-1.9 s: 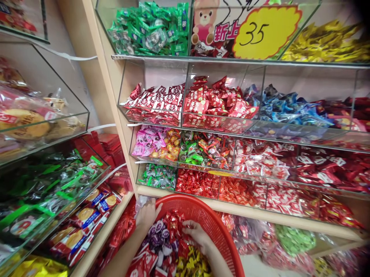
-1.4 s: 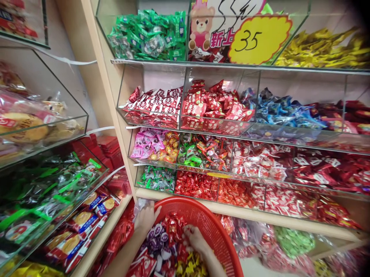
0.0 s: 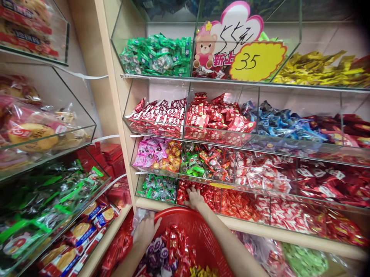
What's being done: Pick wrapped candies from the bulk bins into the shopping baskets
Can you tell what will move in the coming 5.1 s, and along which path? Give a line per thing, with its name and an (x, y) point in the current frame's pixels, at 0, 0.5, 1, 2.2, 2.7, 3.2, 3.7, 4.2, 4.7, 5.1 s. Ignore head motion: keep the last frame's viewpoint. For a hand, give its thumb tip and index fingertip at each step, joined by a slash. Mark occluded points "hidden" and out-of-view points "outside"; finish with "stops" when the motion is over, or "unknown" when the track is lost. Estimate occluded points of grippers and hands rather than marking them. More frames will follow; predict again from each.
red plastic basket: (180, 252) (181, 252) (180, 253) (188, 260) (187, 261) (187, 260) (187, 259) (184, 258) (181, 255) (181, 255)
handful of red wrapped candies: hidden hidden (195, 193) (183, 240) hidden hidden hidden hidden hidden hidden
right hand: (185, 203)/(186, 189) (187, 203)/(187, 189) (192, 194)/(192, 190) (179, 240)/(181, 238) (183, 237)/(183, 238) (177, 244)/(179, 248) (178, 237)/(178, 234) (194, 203)/(195, 197) (188, 201)/(199, 189) (191, 199)/(198, 189)

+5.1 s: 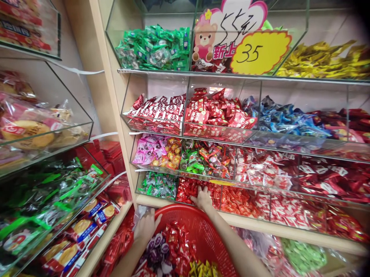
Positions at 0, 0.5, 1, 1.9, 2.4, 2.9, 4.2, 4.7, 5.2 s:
red plastic basket: (182, 251) (181, 251) (183, 251) (181, 247) (182, 247) (183, 251) (187, 256) stops
right hand: (191, 196)/(198, 186) (192, 194)/(199, 187) (197, 195)/(199, 187) (200, 186)/(201, 183) (200, 184)/(201, 184) (200, 188)/(199, 190) unknown

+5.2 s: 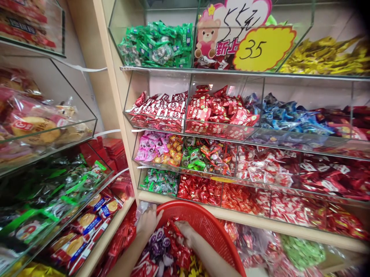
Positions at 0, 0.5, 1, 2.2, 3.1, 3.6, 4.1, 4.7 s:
right hand: (172, 219)/(172, 224) (172, 211)/(172, 215) (181, 220)/(182, 224) (187, 216)/(187, 216) (195, 197)/(195, 191) unknown

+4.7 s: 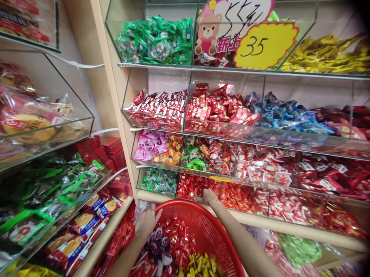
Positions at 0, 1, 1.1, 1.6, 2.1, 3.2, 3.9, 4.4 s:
handful of red wrapped candies: hidden (207, 188) (206, 187) (177, 213) (175, 213) hidden hidden hidden
right hand: (196, 199)/(203, 195) (204, 188)/(205, 189) (200, 186)/(200, 189) (170, 212)/(172, 215) (170, 207)/(169, 213) (173, 207)/(172, 213) (175, 210)/(175, 216) (165, 218)/(167, 220)

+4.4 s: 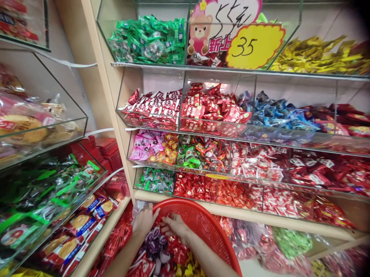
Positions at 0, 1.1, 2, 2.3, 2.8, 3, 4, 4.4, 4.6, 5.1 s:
red plastic basket: (184, 247) (176, 241) (176, 241) (176, 242) (177, 243) (177, 243) (178, 245) (178, 243) (178, 242) (183, 244)
handful of red wrapped candies: hidden hidden hidden hidden hidden hidden hidden (205, 184) (207, 182) (196, 198)
right hand: (163, 217)/(165, 219) (190, 187)/(189, 183) (191, 189)/(190, 185) (188, 191)/(191, 186) (190, 191)/(193, 187) (189, 191)/(193, 187) (193, 188)/(196, 186) (200, 181)/(203, 182) (203, 177)/(205, 179) (197, 189)/(197, 190)

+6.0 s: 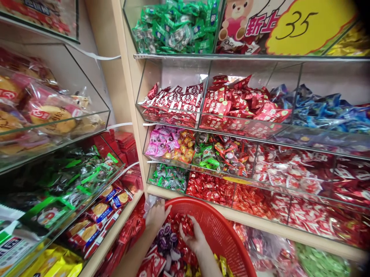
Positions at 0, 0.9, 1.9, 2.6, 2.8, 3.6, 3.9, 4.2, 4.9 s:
red plastic basket: (195, 247) (196, 246) (201, 251) (209, 267) (208, 265) (206, 257) (206, 257) (206, 257) (205, 248)
left hand: (170, 205)/(163, 203) (169, 205)/(163, 204) (173, 205)/(167, 203) (179, 212)/(172, 209) (177, 212)/(170, 209) (172, 210)/(166, 207) stops

